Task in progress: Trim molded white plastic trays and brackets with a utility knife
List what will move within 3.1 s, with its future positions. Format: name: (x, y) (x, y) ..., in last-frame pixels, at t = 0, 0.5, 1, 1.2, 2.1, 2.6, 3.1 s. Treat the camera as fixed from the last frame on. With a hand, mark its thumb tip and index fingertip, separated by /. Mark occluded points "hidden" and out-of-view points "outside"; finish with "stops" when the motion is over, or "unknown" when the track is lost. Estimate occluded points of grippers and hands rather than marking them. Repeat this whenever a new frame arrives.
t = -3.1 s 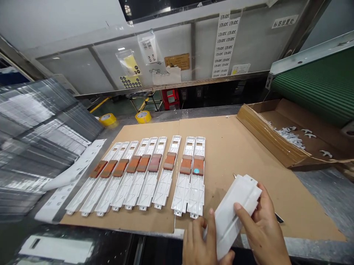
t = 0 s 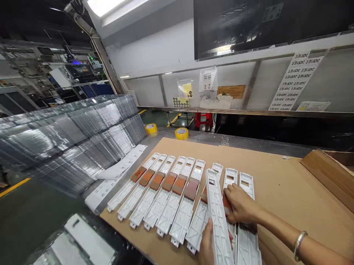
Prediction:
long white plastic tray: (218, 219) (219, 224) (230, 241) (233, 248) outside outside outside
orange taped block: (227, 204) (232, 224) (241, 262) outside outside hidden hidden
left hand: (210, 217)/(227, 236) (210, 215)/(229, 235) (222, 242)/(235, 243) outside/(249, 260) outside outside outside

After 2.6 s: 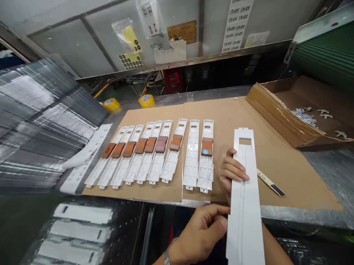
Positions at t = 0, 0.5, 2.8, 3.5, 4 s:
long white plastic tray: (244, 202) (245, 208) hidden (178, 163) (158, 172)
long white plastic tray: (191, 155) (191, 155) (191, 155) (210, 141) (201, 151)
left hand: (233, 218)/(238, 215) (236, 225)/(238, 217) unknown
right hand: (238, 156)/(236, 152) (235, 158)/(233, 154) (187, 155)/(185, 151) (219, 170)/(215, 162) (206, 182)/(204, 174)

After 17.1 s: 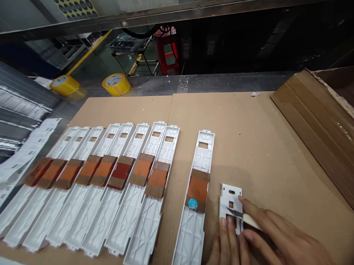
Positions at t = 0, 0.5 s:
white-handled utility knife: (253, 222) (252, 235)
left hand: (240, 257)/(242, 235) outside/(243, 234)
right hand: (254, 226)/(242, 198) (256, 233)/(238, 210)

